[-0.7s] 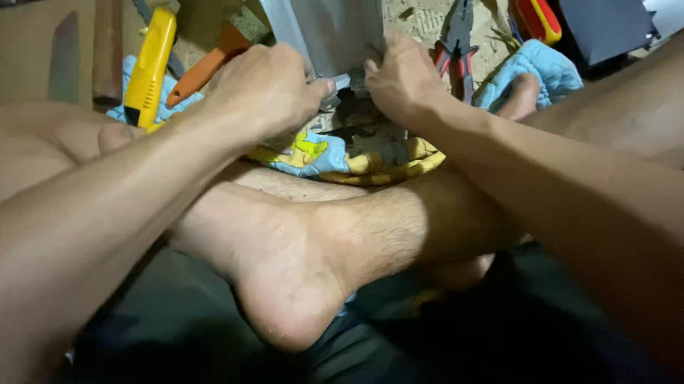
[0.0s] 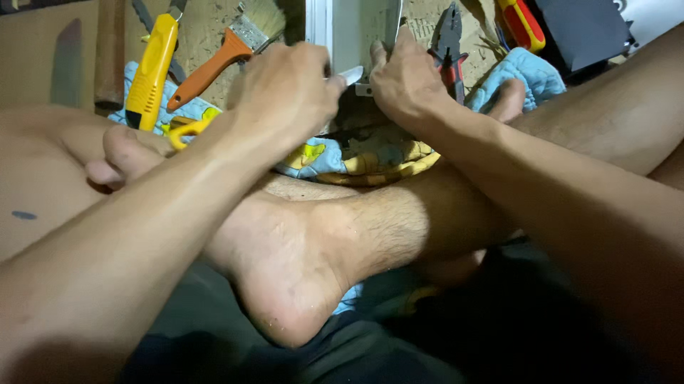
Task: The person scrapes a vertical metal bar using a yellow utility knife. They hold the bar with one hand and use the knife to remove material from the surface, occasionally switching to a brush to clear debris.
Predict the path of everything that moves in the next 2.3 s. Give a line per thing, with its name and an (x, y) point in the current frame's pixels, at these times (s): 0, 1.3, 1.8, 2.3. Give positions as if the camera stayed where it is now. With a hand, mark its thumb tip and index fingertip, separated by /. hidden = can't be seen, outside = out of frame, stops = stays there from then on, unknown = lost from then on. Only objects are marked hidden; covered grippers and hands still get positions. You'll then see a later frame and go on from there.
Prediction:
grey metal bar: (355, 41) (374, 41) (375, 40) (374, 32)
yellow utility knife: (256, 107) (235, 74) (237, 41) (243, 6)
left hand: (340, 87)/(325, 91) (350, 75)/(309, 80) (355, 77)/(314, 78) (353, 69)/(314, 62)
right hand: (374, 47)/(386, 57) (407, 52)/(393, 46) (442, 56)/(435, 71) (432, 80)/(426, 81)

